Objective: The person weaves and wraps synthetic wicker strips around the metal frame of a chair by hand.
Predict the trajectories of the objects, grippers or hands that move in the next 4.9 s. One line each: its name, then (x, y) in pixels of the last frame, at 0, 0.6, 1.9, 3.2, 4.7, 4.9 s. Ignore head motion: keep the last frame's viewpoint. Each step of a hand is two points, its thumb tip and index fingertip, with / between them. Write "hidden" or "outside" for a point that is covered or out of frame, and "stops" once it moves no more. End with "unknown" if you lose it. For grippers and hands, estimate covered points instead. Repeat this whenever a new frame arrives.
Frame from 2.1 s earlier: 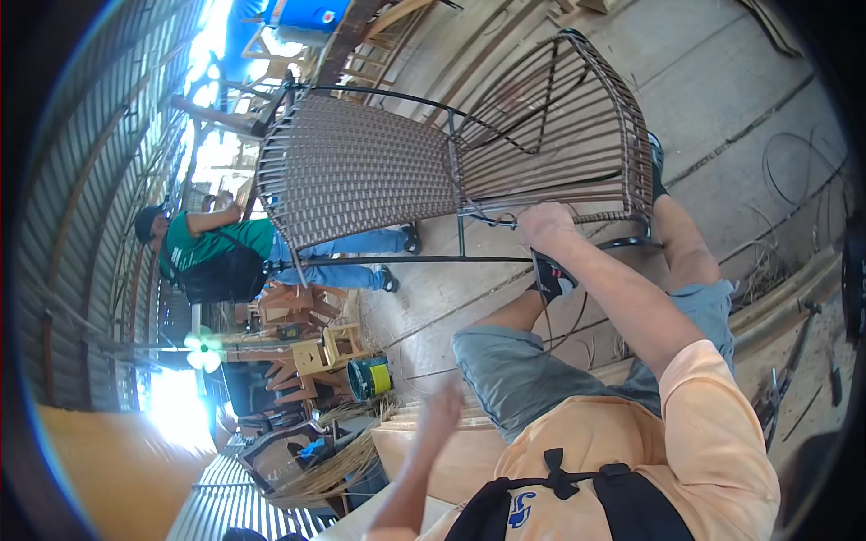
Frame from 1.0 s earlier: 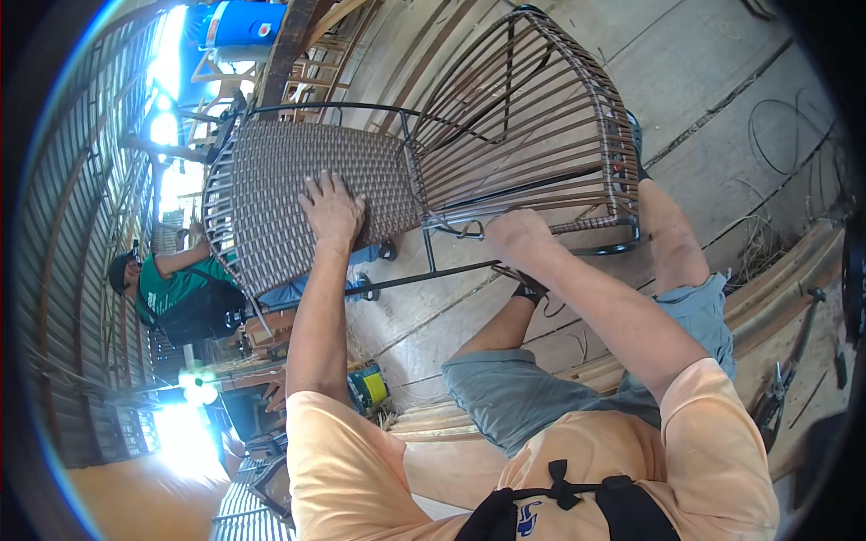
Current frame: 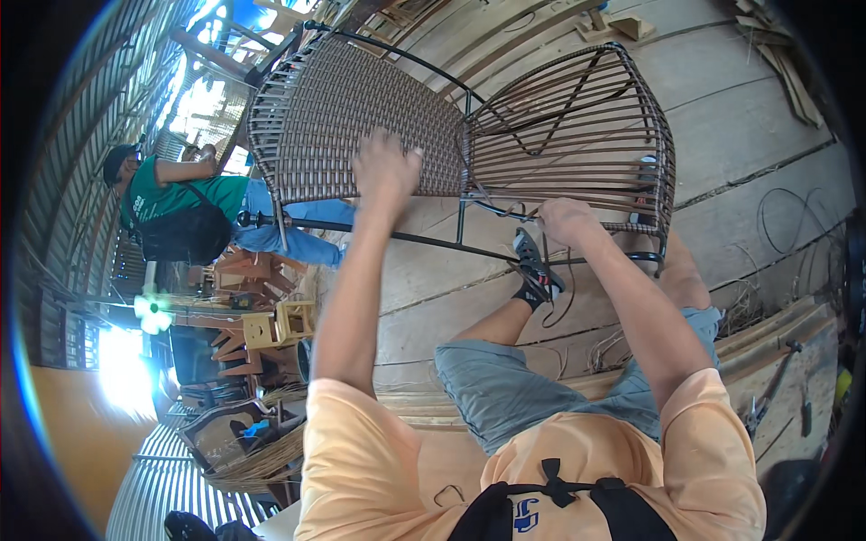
metal-framed wicker chair: (453, 151) (458, 156) (477, 146) (505, 115) (462, 155) (466, 158)
long brown wicker strip: (552, 277) (555, 275) (548, 223) (439, 341) (438, 242) (518, 191)
left hand: (416, 151)/(396, 138) (533, 230)/(546, 230) (582, 203)/(580, 191) (379, 427)/(379, 421) (542, 284)/(538, 265) (545, 229)/(539, 211)
right hand: (544, 221)/(551, 221) (546, 214)/(554, 210) (568, 211)/(577, 211) (587, 208)/(599, 219) (544, 199)/(554, 192) (545, 204)/(559, 212)

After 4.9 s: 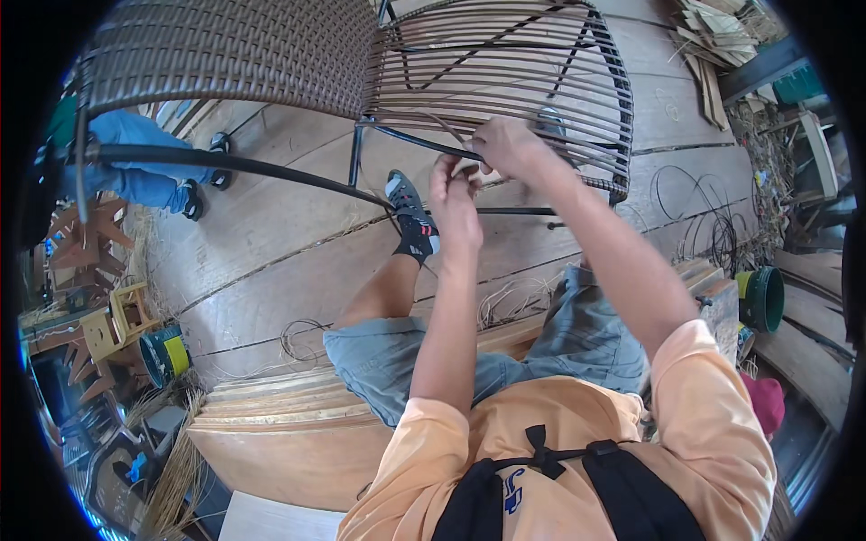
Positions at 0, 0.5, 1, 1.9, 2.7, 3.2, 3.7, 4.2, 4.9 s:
long brown wicker strip: (433, 124) (386, 169) (430, 120) (404, 158) (425, 152) (458, 254) (397, 351) (430, 330) (363, 244)
left hand: (467, 175)/(458, 152) (412, 271)/(416, 289) (463, 167)/(454, 146) (470, 179)/(472, 163) (458, 193)/(464, 206) (451, 371)/(445, 371) (371, 487)/(367, 493) (406, 503)/(409, 499) (209, 149)/(215, 153)
right hand: (468, 143)/(481, 155) (485, 169)/(473, 156) (468, 149)/(476, 151) (469, 136)/(470, 128) (461, 144)/(474, 157) (478, 159)/(482, 160) (466, 167)/(459, 139) (470, 163)/(456, 145) (443, 151)/(433, 150)

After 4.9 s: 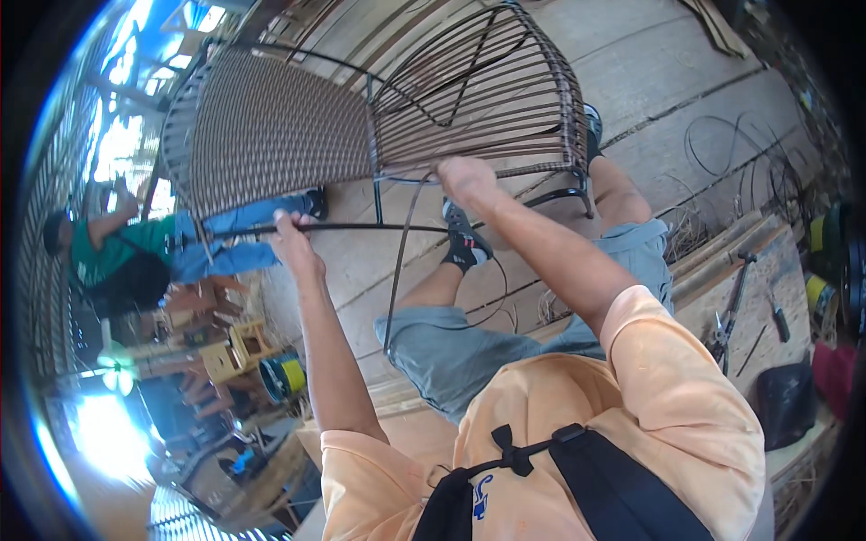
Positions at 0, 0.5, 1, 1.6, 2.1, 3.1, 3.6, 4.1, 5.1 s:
metal-framed wicker chair: (365, 133) (368, 118) (377, 150) (387, 147) (380, 153) (386, 146) (379, 155) stops
long brown wicker strip: (401, 257) (387, 198) (414, 218) (432, 187) (440, 202) (473, 291) (461, 240) (457, 260) (398, 259)
left hand: (280, 213)/(286, 214) (260, 188)/(275, 194) (323, 245)/(304, 241) (468, 199)/(458, 191) (481, 215)/(484, 214) (443, 298)/(422, 279) (427, 261)/(449, 251) (417, 301)/(439, 313) (479, 192)/(480, 178)
right hand: (444, 177)/(441, 177) (441, 161)/(435, 163) (469, 172)/(479, 172) (486, 170)/(499, 175) (478, 180)/(488, 194) (480, 181)/(496, 189) (476, 193)/(487, 188) (474, 187)/(496, 183) (483, 178)/(492, 192)

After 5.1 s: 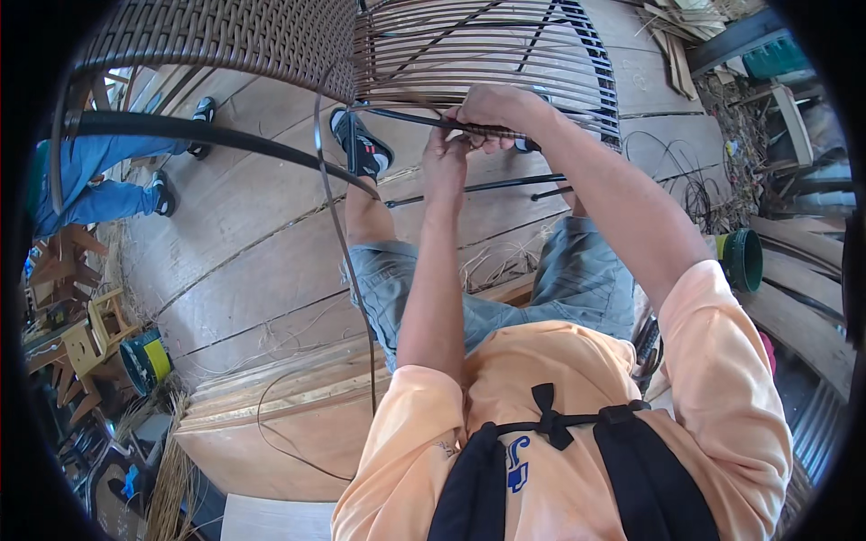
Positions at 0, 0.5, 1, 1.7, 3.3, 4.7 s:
long brown wicker strip: (332, 203) (455, 131) (431, 125) (428, 128) (413, 132) (419, 132)
left hand: (463, 134)/(467, 120) (480, 201)/(444, 165) (478, 180)/(466, 145) (465, 173)/(454, 149) (464, 176)/(457, 164) (450, 155)/(445, 153)
right hand: (468, 120)/(476, 138) (467, 111)/(469, 100) (467, 119)/(474, 117) (459, 106)/(463, 99) (453, 125)/(454, 118) (450, 115)/(453, 129)

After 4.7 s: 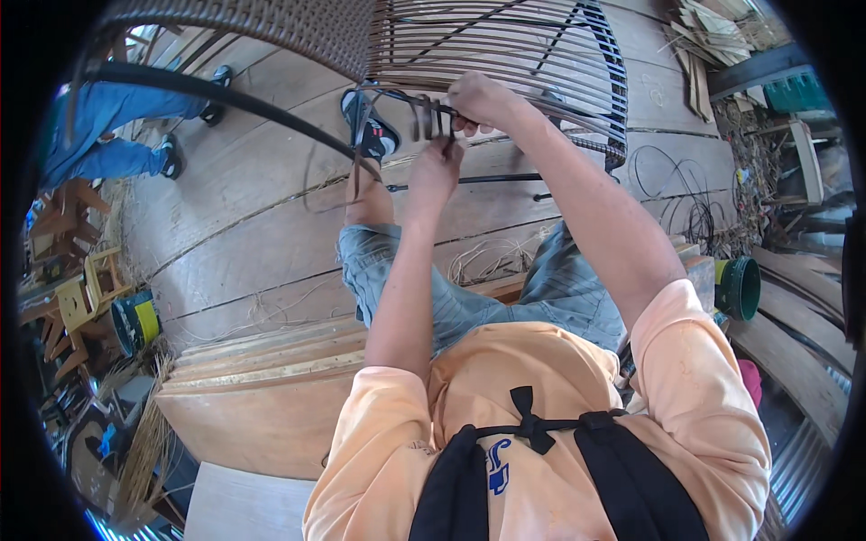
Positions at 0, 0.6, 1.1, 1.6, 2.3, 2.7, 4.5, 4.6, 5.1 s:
metal-framed wicker chair: (372, 47) (363, 53) (369, 39) (368, 33) (369, 29) (381, 30) (381, 30) (381, 30) (379, 42)
long brown wicker strip: (422, 119) (413, 110) (414, 111) (397, 112) (416, 192) (418, 262) (351, 307) (351, 310) (364, 320)
left hand: (451, 145)/(447, 142) (403, 118)/(414, 129) (448, 137)/(452, 124) (419, 119)/(427, 107) (411, 280)/(402, 289) (422, 397)/(411, 391) (328, 471)/(331, 476) (319, 478)/(322, 482) (316, 486)/(323, 494)
right hand: (456, 105)/(457, 120) (443, 122)/(443, 113) (442, 108)/(448, 104) (443, 96)/(450, 101) (437, 113)/(448, 113) (451, 169)/(453, 163) (432, 425)/(420, 426) (424, 438)/(410, 433) (445, 105)/(454, 94)

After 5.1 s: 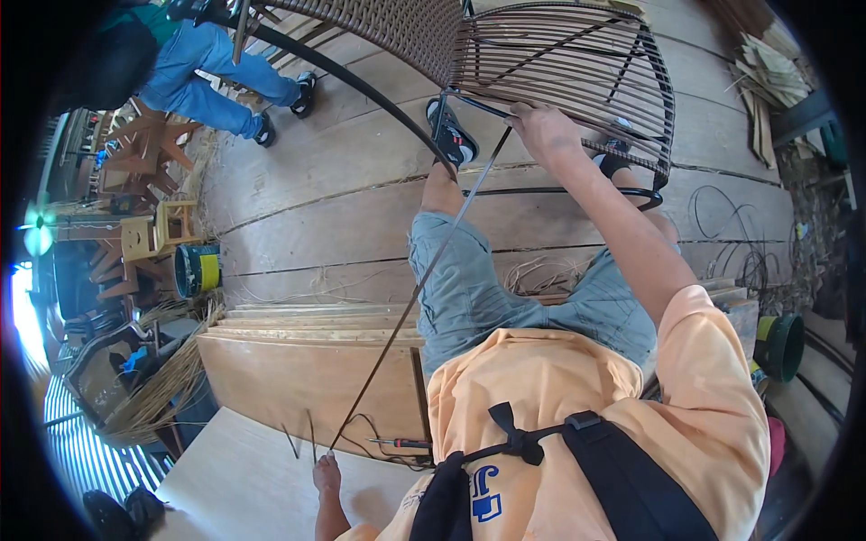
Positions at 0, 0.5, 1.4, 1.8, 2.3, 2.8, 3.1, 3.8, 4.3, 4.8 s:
long brown wicker strip: (417, 295) (485, 200) (473, 189) (448, 151) (469, 76) (415, 228) (422, 223) (419, 230) (447, 218) (359, 273)
left hand: (328, 452)/(332, 463) (458, 232)/(436, 210) (384, 224)/(407, 265) (344, 183)/(378, 195) (374, 203)/(360, 181) (513, 114)/(510, 122) (522, 108)/(518, 116) (521, 110)/(529, 118) (512, 147)/(518, 158) (233, 443)/(229, 440)
right hand: (511, 115)/(520, 108) (526, 120)/(530, 121) (529, 135)/(535, 125) (523, 123)/(527, 114) (522, 110)/(530, 112) (513, 97)/(516, 91) (504, 88)/(505, 81) (501, 94)/(504, 90) (537, 105)/(536, 97) (513, 128)/(499, 120)

